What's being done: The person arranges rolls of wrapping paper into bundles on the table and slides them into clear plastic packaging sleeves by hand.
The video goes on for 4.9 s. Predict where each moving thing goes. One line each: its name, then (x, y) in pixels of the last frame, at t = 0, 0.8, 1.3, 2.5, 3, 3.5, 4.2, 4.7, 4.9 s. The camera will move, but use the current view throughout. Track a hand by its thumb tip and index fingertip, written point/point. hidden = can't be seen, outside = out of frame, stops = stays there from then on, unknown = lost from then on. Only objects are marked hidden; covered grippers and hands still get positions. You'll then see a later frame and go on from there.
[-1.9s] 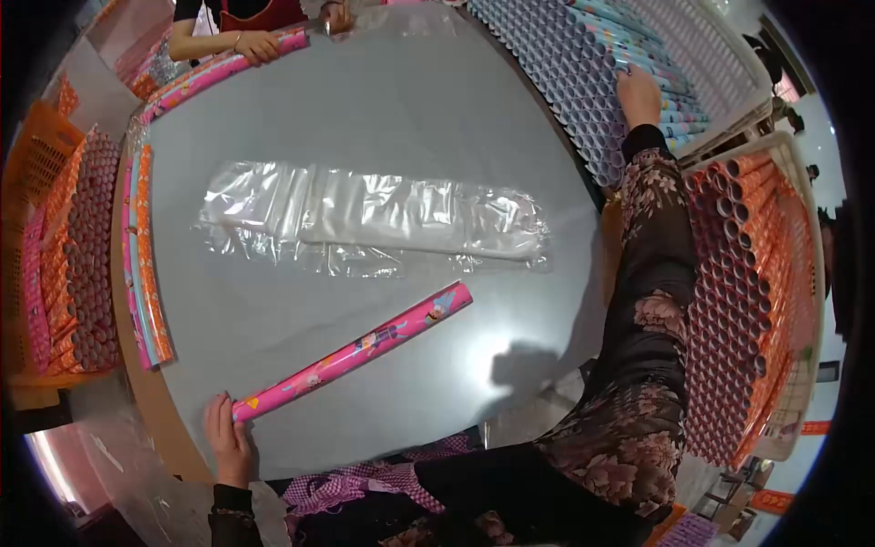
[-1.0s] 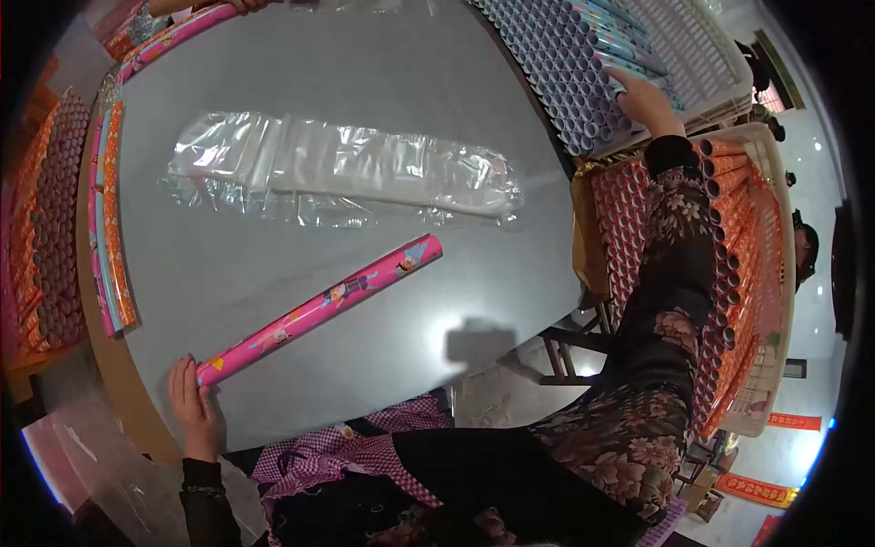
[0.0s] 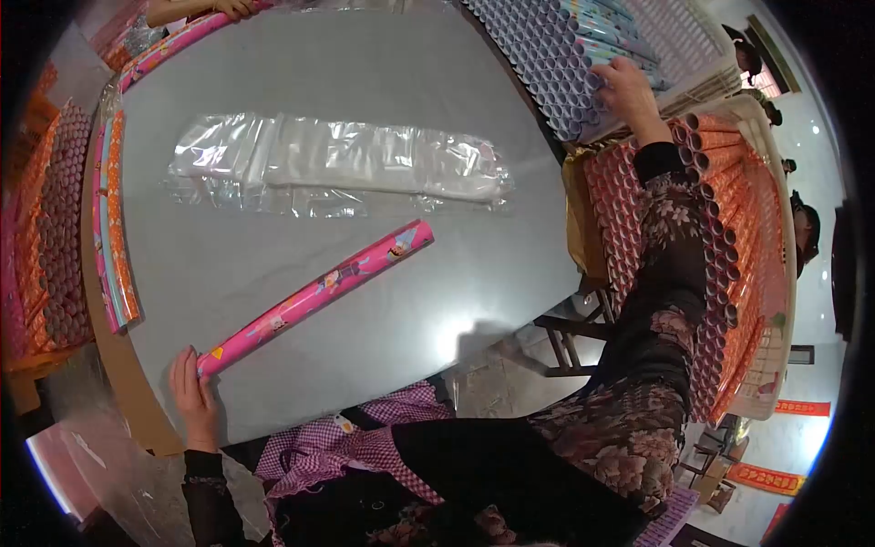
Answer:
pink wrapping paper roll: (317, 294) (299, 290) (301, 284) (301, 294) (304, 297) (303, 292) (282, 302) (275, 315) (276, 314)
light blue wrapping paper roll: (634, 74) (423, 286) (319, 338) (305, 323) (313, 315) (311, 311) (295, 317) (287, 330) (287, 329)
left hand: (202, 375)/(191, 354) (207, 352)/(195, 336) (213, 337)/(205, 320) (229, 364)/(210, 322) (224, 365)/(211, 325) (225, 366)/(209, 328) (176, 358)/(172, 322) (155, 374)/(167, 317) (165, 364)/(172, 320)
right hand: (603, 90)/(594, 68) (355, 319)/(316, 316) (252, 389)/(235, 379) (225, 372)/(211, 367) (275, 344)/(255, 335) (355, 297)/(342, 276) (306, 328)/(272, 292) stops

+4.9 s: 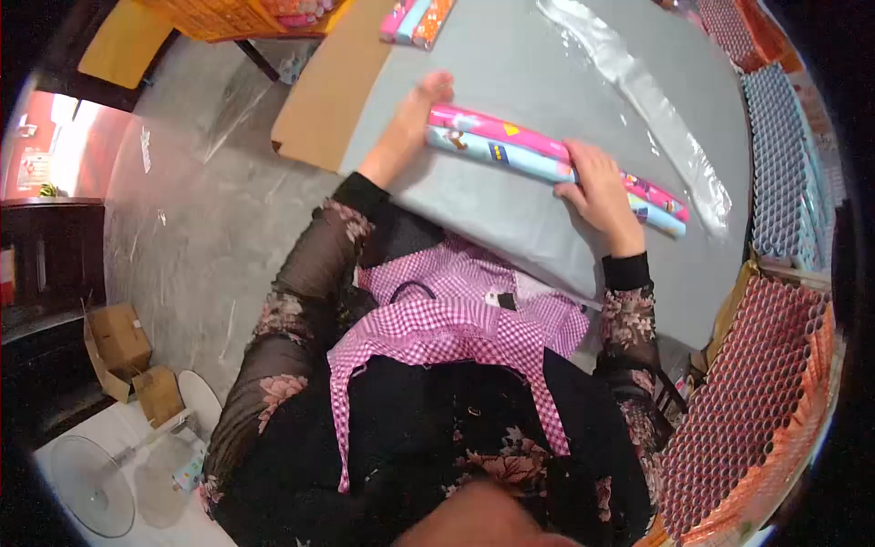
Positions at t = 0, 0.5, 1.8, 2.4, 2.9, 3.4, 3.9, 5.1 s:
light blue wrapping paper roll: (561, 171) (568, 174) (558, 172) (575, 177) (573, 177) (577, 177) (571, 170) (570, 163)
left hand: (426, 86)/(444, 75) (472, 150)/(474, 116) outside/(585, 460) (562, 331)/(592, 394) (643, 207)/(603, 367) (542, 113)/(551, 164) (316, 8)/(310, 11) outside
right hand: (558, 189)/(567, 142) (560, 188)/(570, 143) (498, 161)/(498, 121) (496, 161)/(498, 119) (498, 163)/(498, 120) (502, 159)/(502, 120) (498, 164)/(500, 117) (497, 164)/(498, 113)

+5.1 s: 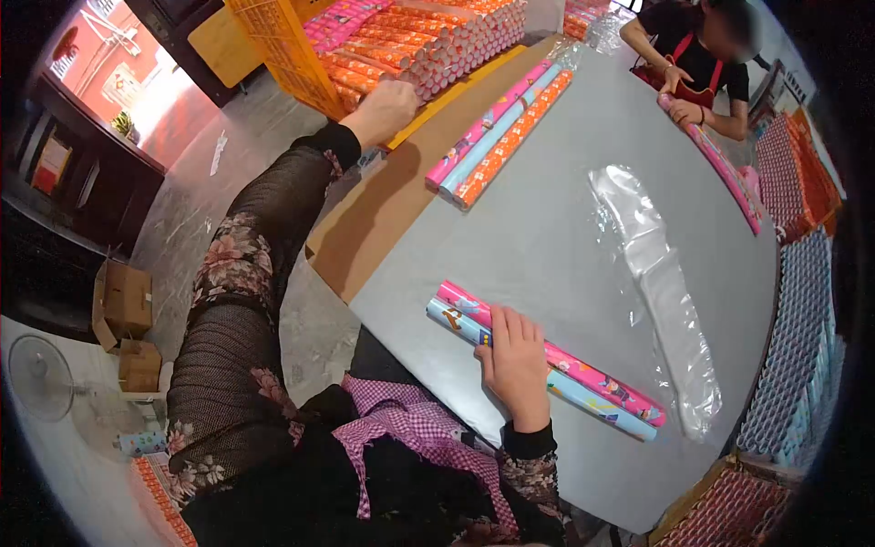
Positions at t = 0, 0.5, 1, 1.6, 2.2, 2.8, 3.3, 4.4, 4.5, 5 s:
pink wrapping paper roll: (550, 353) (548, 353) (555, 356) (564, 366) (570, 373) (558, 362) (558, 362) (568, 369) (568, 369) (562, 365)
light blue wrapping paper roll: (541, 373) (539, 373) (547, 379) (550, 395) (553, 404) (539, 403) (539, 403) (552, 393) (552, 396) (545, 392)
orange wrapping paper roll: (358, 82) (371, 88) (411, 119) (394, 279) (385, 305) (409, 304) (509, 339) (552, 385) (549, 387) (603, 423)
left hand: (403, 107)/(400, 103) (390, 108)/(402, 90) (452, 150)/(457, 140) (483, 332)/(494, 301) (470, 330)/(478, 303) (468, 332)/(471, 307) (468, 329)/(475, 307) stops
right hand: (480, 351)/(496, 306) (480, 350)/(496, 306) (482, 351)/(498, 310) (481, 349)/(497, 325) (505, 353)/(531, 329) (542, 341)/(539, 320) (606, 402)/(612, 383) (590, 426)/(600, 402) (583, 424)/(592, 401) (627, 472)/(636, 455)

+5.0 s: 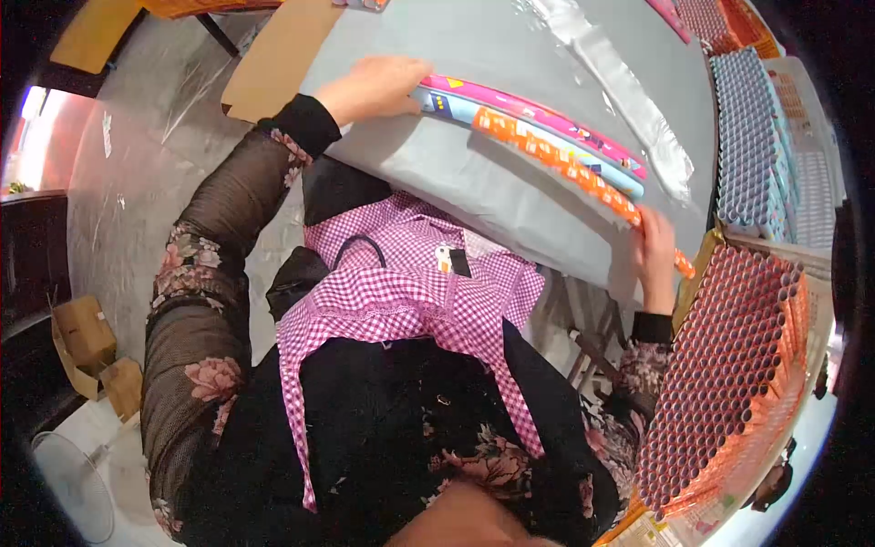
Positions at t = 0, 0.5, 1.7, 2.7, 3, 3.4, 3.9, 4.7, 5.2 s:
pink wrapping paper roll: (530, 112) (528, 110) (530, 111) (531, 115) (517, 110) (514, 109) (539, 121) (563, 134) (593, 148)
light blue wrapping paper roll: (528, 129) (520, 132) (524, 131) (525, 132) (509, 127) (506, 126) (542, 139) (574, 159) (610, 171)
orange wrapping paper roll: (591, 182) (531, 179) (503, 151) (512, 147) (502, 143) (500, 144) (522, 155) (537, 164) (555, 172)
left hand: (413, 105)/(420, 79) (408, 89)/(414, 79) (392, 120)/(430, 82) (398, 115)/(424, 80) (441, 183)/(464, 140) (438, 150)/(457, 79) (443, 150)/(458, 76) (480, 109)/(499, 63) (630, 123)/(632, 117)
right hand: (636, 230)/(638, 206) (583, 215)/(578, 190) (557, 180)/(560, 161) (505, 164)/(512, 99) (508, 161)/(514, 97) (505, 162)/(511, 98) (512, 162)/(520, 106) (505, 160)/(518, 106) (505, 157)/(509, 128)

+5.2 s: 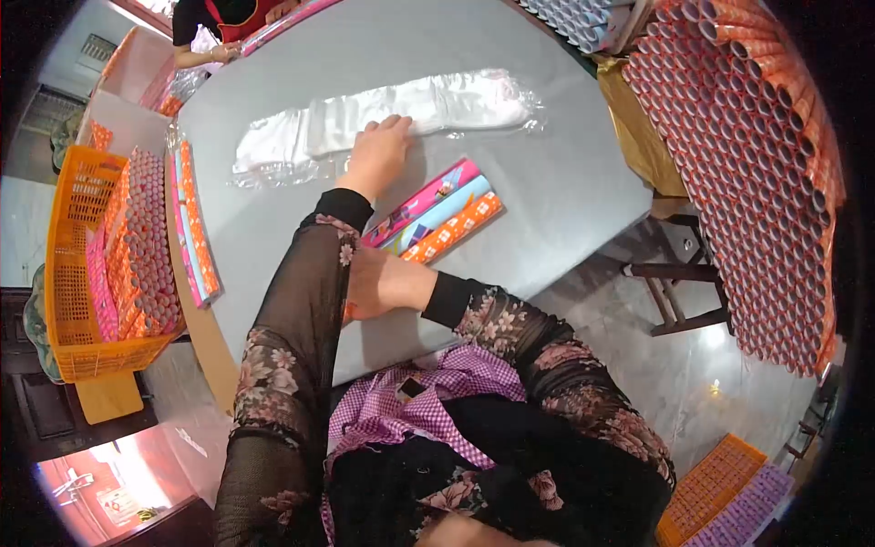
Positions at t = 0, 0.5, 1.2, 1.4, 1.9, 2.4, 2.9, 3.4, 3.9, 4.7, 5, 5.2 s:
pink wrapping paper roll: (380, 232) (374, 237) (343, 265) (336, 270) (335, 268) (338, 265) (336, 267) (331, 272) stops
light blue wrapping paper roll: (391, 249) (385, 252) (352, 281) (347, 283) (347, 282) (349, 278) (349, 280) (344, 286) stops
orange wrapping paper roll: (402, 261) (396, 266) (364, 295) (358, 300) (358, 299) (361, 294) (359, 297) (353, 303) stops
clear plastic sleeve: (396, 109) (355, 117) (154, 328) (146, 365) (221, 327) (238, 326) (225, 330) (212, 362) (210, 372) stops
left hand: (405, 139)/(403, 130) (347, 113)/(346, 118) (120, 352)/(120, 347) (92, 370)/(91, 363) (269, 315)/(264, 306) (273, 319)/(269, 313) (258, 323)/(254, 314) (236, 366)/(235, 357) (240, 366)/(239, 360) (290, 335)/(284, 329) (287, 333)/(283, 329) (281, 336)/(274, 334)
right hand: (353, 307)/(336, 287) (354, 307)/(330, 276) (358, 307)/(317, 272) (355, 310)/(315, 276) (356, 310)/(316, 274) (356, 313)/(312, 277) (320, 338)/(282, 299) (320, 336)/(267, 293) (321, 337)/(274, 315) stops

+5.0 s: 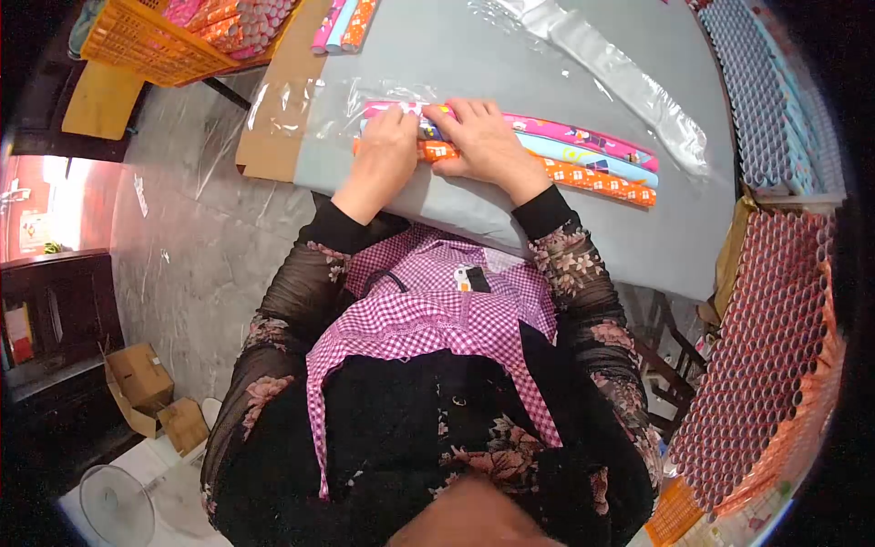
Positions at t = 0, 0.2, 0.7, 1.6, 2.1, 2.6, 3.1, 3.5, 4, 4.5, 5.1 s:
pink wrapping paper roll: (522, 124) (522, 123) (522, 123) (522, 123) (520, 123) (523, 124) (528, 123) (515, 124) (512, 123) stops
light blue wrapping paper roll: (522, 142) (521, 141) (521, 142) (521, 142) (520, 142) (522, 143) (525, 142) (515, 142) (512, 142) stops
orange wrapping paper roll: (517, 163) (516, 162) (516, 162) (516, 161) (516, 162) (519, 163) (523, 163) (510, 161) (507, 163) stops
clear plastic sleeve: (288, 108) (285, 108) (286, 109) (286, 114) (285, 116) (286, 117) (284, 107) (234, 123) (273, 97) (272, 100) (247, 114)
left hand: (411, 133)/(412, 126) (407, 130)/(400, 122) (411, 123)/(405, 120) (409, 107)/(393, 112) (413, 109)/(402, 111) (405, 107)/(405, 112) (372, 91)/(377, 94) (287, 75)/(290, 77) (372, 108)/(374, 106) (372, 105)/(371, 100) (330, 93)/(327, 91)
right hand: (442, 165)/(430, 109) (439, 162)/(428, 108) (439, 163)/(428, 105) (440, 163)/(427, 98) (440, 162)/(420, 105) (440, 162)/(420, 113) (440, 162)/(419, 116) (440, 165)/(427, 103) (437, 168)/(432, 101) (417, 164)/(408, 104) (427, 146)/(413, 111)

